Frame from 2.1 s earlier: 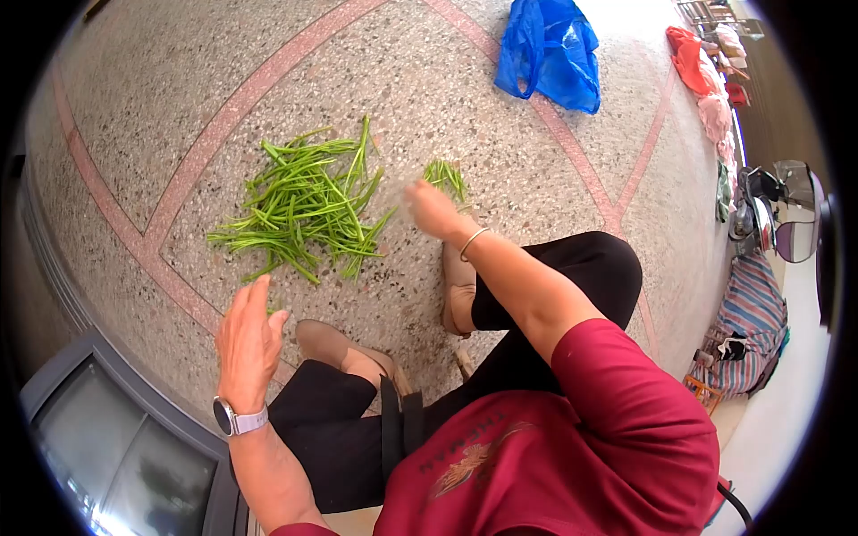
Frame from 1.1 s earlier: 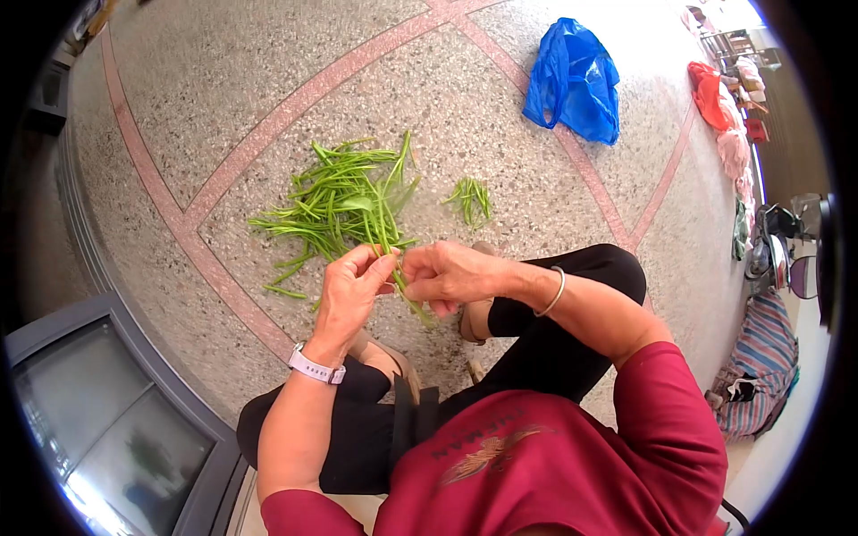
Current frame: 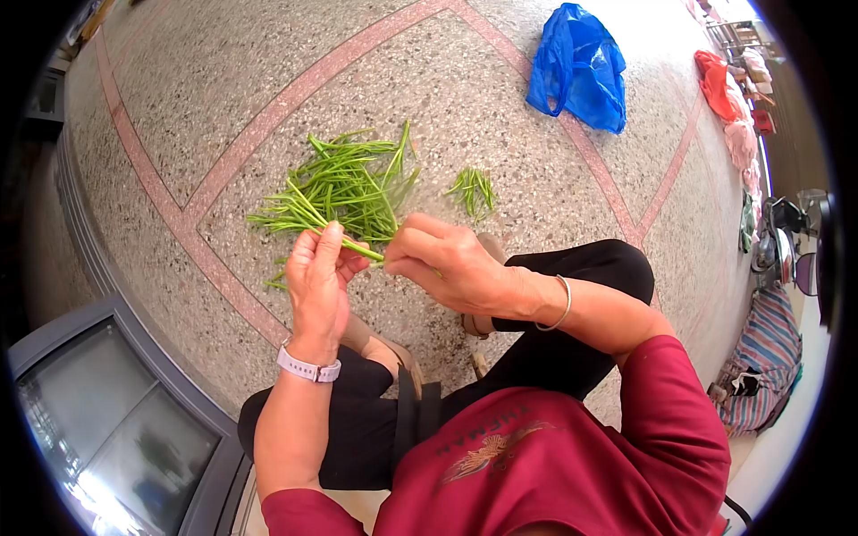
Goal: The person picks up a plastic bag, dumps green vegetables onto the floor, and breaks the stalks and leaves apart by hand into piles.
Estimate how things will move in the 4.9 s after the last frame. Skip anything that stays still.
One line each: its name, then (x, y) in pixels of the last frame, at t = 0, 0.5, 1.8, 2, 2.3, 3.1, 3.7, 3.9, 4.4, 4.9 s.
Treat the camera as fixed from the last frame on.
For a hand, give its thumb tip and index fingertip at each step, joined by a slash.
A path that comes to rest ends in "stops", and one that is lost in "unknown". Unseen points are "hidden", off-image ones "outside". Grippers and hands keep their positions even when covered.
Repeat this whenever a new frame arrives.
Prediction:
green vegetable stalk: (335, 234) (373, 236) (413, 184) (468, 179) (472, 182) hidden hidden hidden hidden hidden
green vegetable stalk: hidden hidden hidden hidden hidden (349, 214) (357, 223) (335, 230) (303, 220) (337, 225)
left hand: (331, 223)/(338, 232) (360, 232)/(378, 241) (410, 292)/(411, 292) (352, 299)/(353, 291) (294, 300)/(284, 288) (355, 245)/(368, 247) (377, 250)/(377, 252) (365, 238)/(368, 243) (330, 229)/(333, 236) (363, 246)/(364, 257)
right hand: (395, 280)/(398, 261) (404, 235)/(401, 234) (414, 211)/(412, 219) (463, 201)/(467, 204) (471, 191)/(479, 194) (381, 280)/(376, 289) (382, 271)/(392, 270) (388, 248)/(398, 247) (398, 283)/(396, 267) (403, 361)/(399, 356)

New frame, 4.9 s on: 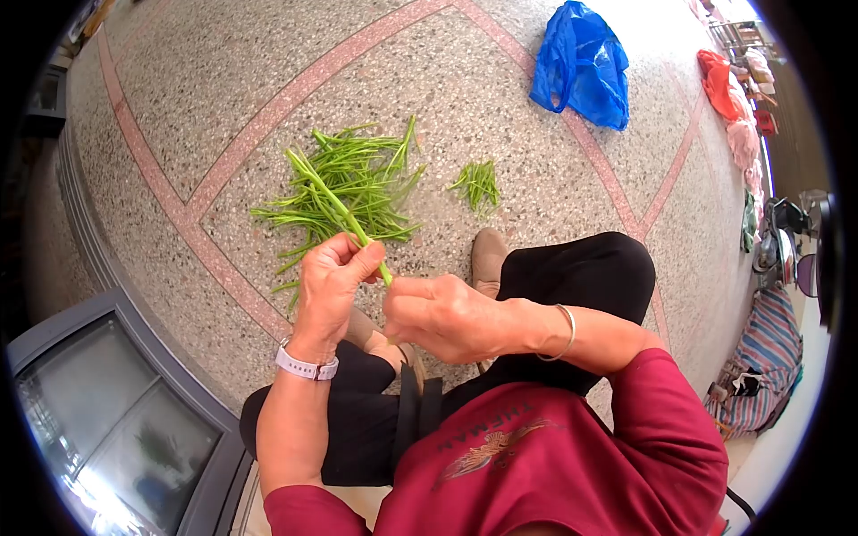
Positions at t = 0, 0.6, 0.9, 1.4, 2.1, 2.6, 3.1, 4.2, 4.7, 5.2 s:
green vegetable stalk: (343, 214) (369, 234) (373, 227) (391, 241) (408, 219) (400, 224) (410, 219) hidden hidden hidden
left hand: (369, 237)/(370, 248) (398, 275)/(406, 276) (403, 275)/(411, 275) (386, 259)/(398, 271) (404, 265)/(411, 263) (399, 254)/(402, 264) (398, 259)/(392, 276) (306, 268)/(296, 253) (363, 265)/(365, 261) (354, 250)/(358, 250)
right hand: (408, 352)/(405, 346) (390, 247)/(381, 244) (388, 246)/(391, 249) (403, 292)/(401, 286) (401, 212)/(402, 216) (390, 240)/(400, 254) (396, 241)/(397, 253) (426, 245)/(418, 242) (378, 275)/(378, 264) (365, 261)/(367, 253)

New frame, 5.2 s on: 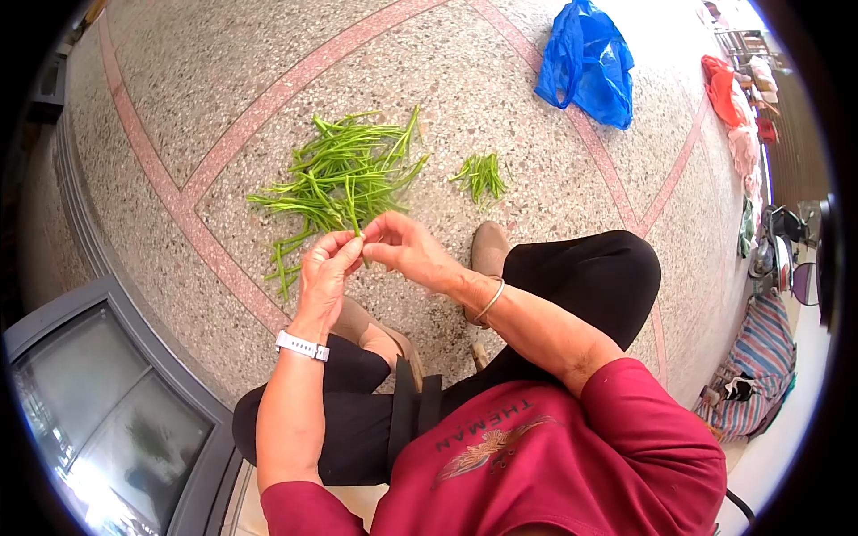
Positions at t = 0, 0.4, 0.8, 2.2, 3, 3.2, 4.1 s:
green vegetable stalk: (354, 217) (377, 211) (400, 206) hidden hidden hidden hidden
green vegetable stalk: hidden hidden hidden (350, 201) (320, 224) (254, 224) (276, 230)
left hand: (354, 238)/(358, 239) (371, 241)/(373, 247) (383, 264)/(377, 268) (347, 216)/(363, 205) (298, 215)/(313, 205) (230, 216)/(245, 205) (254, 216)/(273, 213)
right hand: (366, 249)/(368, 242) (372, 230)/(381, 239) (398, 212)/(403, 227) (441, 224)/(433, 211) (412, 304)/(403, 302) (432, 350)/(426, 346) (422, 367)/(421, 371)

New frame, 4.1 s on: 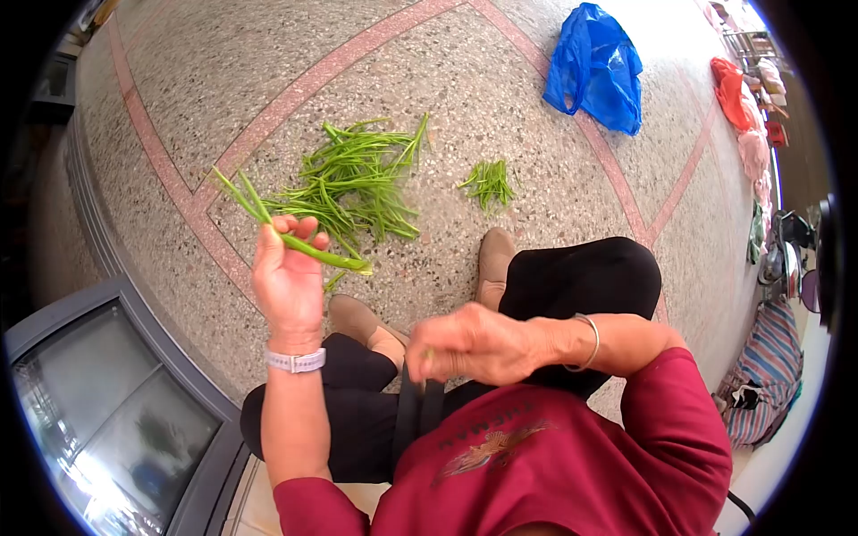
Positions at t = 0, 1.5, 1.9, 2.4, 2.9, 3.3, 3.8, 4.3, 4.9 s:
green vegetable stalk: (286, 239) (390, 251) (380, 252) (410, 223) (420, 244) (491, 174) hidden hidden hidden
green vegetable stalk: hidden hidden hidden hidden hidden hidden hidden (365, 214) (391, 249)
left hand: (264, 225)/(282, 222) (381, 229)/(398, 235) (375, 235)/(393, 240) (406, 251)/(411, 236) (424, 278)/(419, 282) (306, 273)/(304, 266) (324, 250)/(317, 233) (362, 232)/(362, 227) (391, 245)/(394, 243)
right hand: (421, 372)/(420, 375) (397, 243)/(404, 236) (414, 227)/(422, 227) (401, 241)/(408, 241) (409, 236)/(414, 248) (490, 184)/(497, 189) (391, 231)/(380, 222) (386, 261)/(366, 247) (397, 234)/(404, 230)

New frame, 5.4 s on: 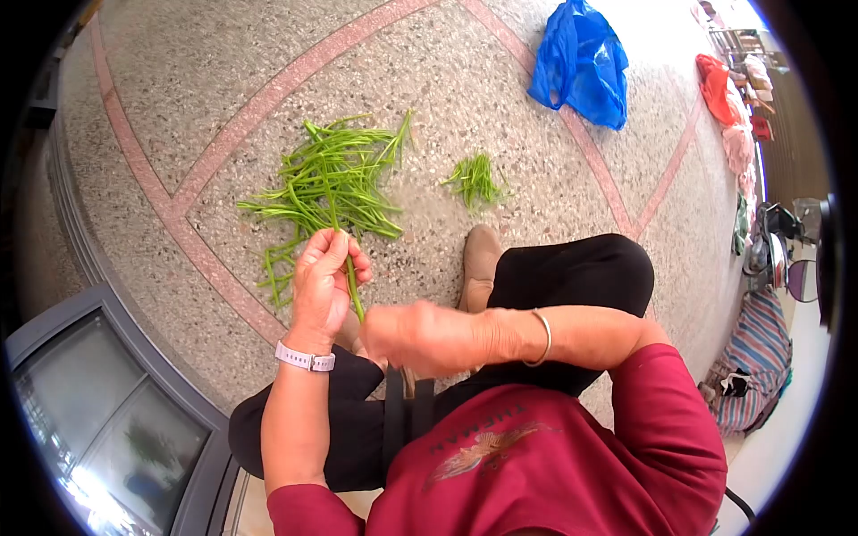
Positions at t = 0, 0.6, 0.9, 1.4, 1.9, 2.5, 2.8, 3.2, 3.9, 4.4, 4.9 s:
green vegetable stalk: (345, 255) (405, 217) (469, 168) hidden hidden hidden hidden hidden hidden hidden hidden
green vegetable stalk: hidden hidden hidden hidden hidden hidden (358, 232) (353, 221) (322, 245) (227, 217) (312, 198)
left hand: (341, 234)/(346, 237) (394, 256)/(397, 262) (364, 283)/(364, 279) (313, 261)/(303, 243) (337, 268)/(328, 254) (344, 243)/(349, 238) (326, 239)/(329, 232) (328, 240)/(335, 242) (313, 244)/(323, 233) (214, 204)/(226, 202) (322, 206)/(331, 206)
right hand: (376, 346)/(393, 336) (386, 238)/(386, 245) (446, 190)/(449, 199) (409, 247)/(399, 246) (397, 249)/(400, 248) (380, 270)/(369, 265) (388, 270)/(383, 264) (376, 242)/(368, 231) (385, 260)/(386, 257) (431, 408)/(419, 408) (364, 259)/(370, 240)

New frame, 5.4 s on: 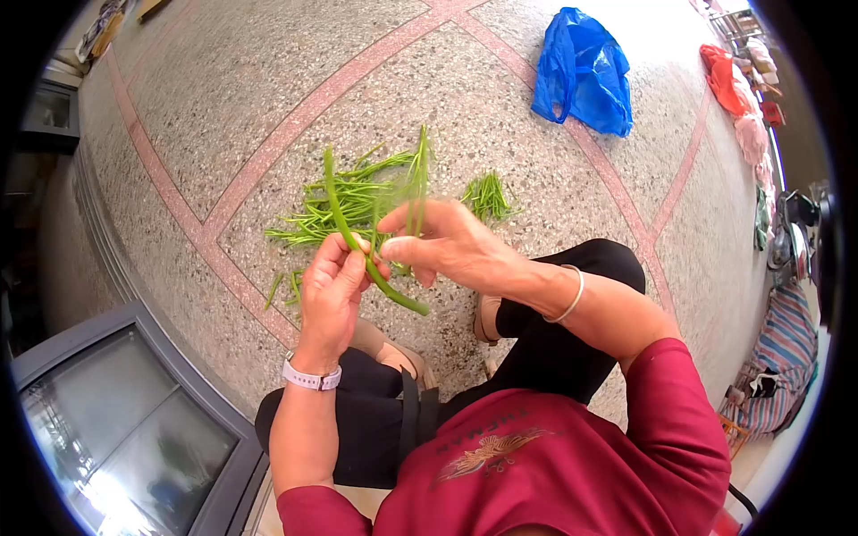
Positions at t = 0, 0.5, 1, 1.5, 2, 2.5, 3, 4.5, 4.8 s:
green vegetable stalk: (355, 245) (361, 243) (383, 245) (403, 211) (410, 237) (483, 190) hidden hidden hidden
left hand: (357, 249)/(367, 245) (358, 236)/(374, 236) (381, 253)/(389, 247) (381, 250)/(396, 240) (404, 281)/(410, 285) (352, 295)/(351, 279) (303, 299)/(288, 274) (305, 265)/(315, 251) (298, 273)/(308, 259)
right hand: (387, 248)/(388, 239) (382, 261)/(385, 249) (399, 233)/(395, 229) (389, 223)/(379, 234) (397, 261)/(398, 271) (478, 213)/(483, 220) (435, 241)/(428, 245) (397, 263)/(390, 277) (420, 359)/(415, 360)

